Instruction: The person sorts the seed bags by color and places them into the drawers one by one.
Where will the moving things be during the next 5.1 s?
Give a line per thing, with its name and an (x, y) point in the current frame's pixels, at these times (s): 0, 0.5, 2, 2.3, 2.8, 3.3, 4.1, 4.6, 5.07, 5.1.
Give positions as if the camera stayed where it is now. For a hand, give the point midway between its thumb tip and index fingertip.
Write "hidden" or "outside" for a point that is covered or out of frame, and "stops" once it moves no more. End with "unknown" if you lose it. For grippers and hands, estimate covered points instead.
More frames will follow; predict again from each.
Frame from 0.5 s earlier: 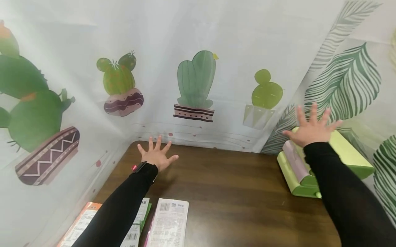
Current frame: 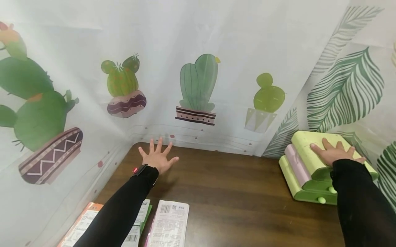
green three-drawer cabinet: (325, 167) (324, 167) (279, 159) (269, 158) (252, 156) (235, 154) (223, 154) (227, 151) stops
left hand: (172, 150) (172, 152) (174, 155) (173, 155) (174, 155) (173, 156) (171, 156) (173, 153) (183, 139) (184, 137)
right hand: (316, 141) (314, 142) (264, 135) (254, 134) (237, 133) (220, 131) (215, 130) (243, 116) (258, 121) (258, 122)

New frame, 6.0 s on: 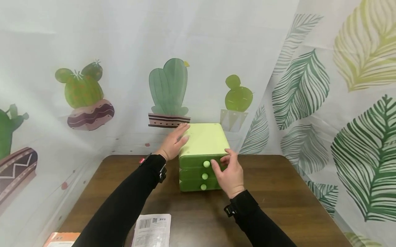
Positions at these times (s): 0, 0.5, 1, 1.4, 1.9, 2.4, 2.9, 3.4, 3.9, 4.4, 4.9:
green drawer with round knob: (205, 161) (205, 162) (206, 161) (206, 163) (207, 166) (207, 168) (208, 170) (208, 172) stops
left hand: (185, 131) (188, 139) stops
right hand: (217, 155) (198, 165) (201, 165) (202, 169) (203, 176) (204, 181) (204, 186) (205, 191) (205, 192) stops

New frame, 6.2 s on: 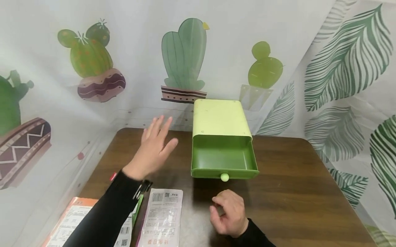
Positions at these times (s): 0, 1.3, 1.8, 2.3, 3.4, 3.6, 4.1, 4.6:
pink seed bag with striped awning picture: (162, 218) (163, 213) (177, 207) (200, 207) (205, 215) (205, 216) (205, 219) (198, 229)
left hand: (171, 129) (173, 235) (181, 229) (192, 221) (198, 228) (198, 229) (190, 231) (183, 217)
right hand: (209, 204) (171, 216) (187, 214) (207, 216) (211, 233) (212, 234) (216, 231) (210, 224)

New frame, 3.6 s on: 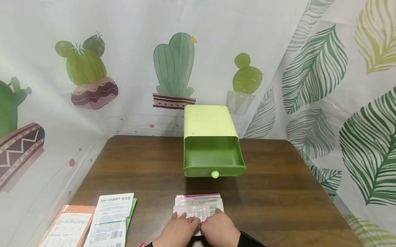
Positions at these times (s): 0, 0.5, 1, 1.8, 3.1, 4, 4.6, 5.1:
pink seed bag with striped awning picture: (199, 212) (199, 213) (193, 217) (186, 216) (201, 203) (206, 148) (201, 147) (200, 147)
left hand: (192, 227) (185, 228) (178, 211) (170, 189) (177, 191) (154, 139) stops
right hand: (206, 231) (209, 226) (204, 215) (199, 234) (232, 207) (218, 148) (206, 158) (204, 160)

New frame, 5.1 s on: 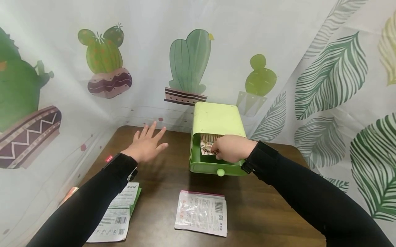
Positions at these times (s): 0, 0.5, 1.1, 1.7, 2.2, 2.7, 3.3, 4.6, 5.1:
pink seed bag with striped awning picture: (209, 145) (213, 150) (219, 148) stops
pink seed bag with striped awning picture: (201, 213) (201, 213) (201, 213) (201, 213) (201, 213) (202, 211) (203, 212) (200, 201) (198, 205)
right hand: (213, 158) (212, 150) (220, 137) (221, 141) (191, 209) (199, 223) (206, 222) (214, 206) (215, 205)

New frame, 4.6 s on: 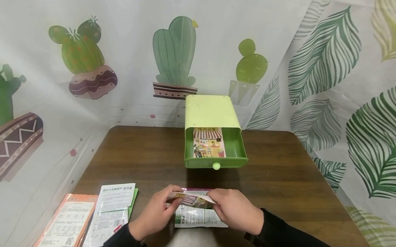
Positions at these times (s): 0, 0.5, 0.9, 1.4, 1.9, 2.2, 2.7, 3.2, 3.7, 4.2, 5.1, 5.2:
pink seed bag with striped awning picture: (193, 200) (188, 205) (188, 208) (192, 210) (201, 206) (219, 203) (234, 131) (207, 137) (204, 142) stops
left hand: (181, 197) (172, 195) (170, 188) (179, 206) (175, 203) (171, 197) (152, 171) (151, 161) unknown
right hand: (210, 202) (208, 202) (206, 209) (209, 212) (223, 199) (240, 190) (255, 133) (219, 142) (209, 150) (207, 144) (205, 199) (202, 207)

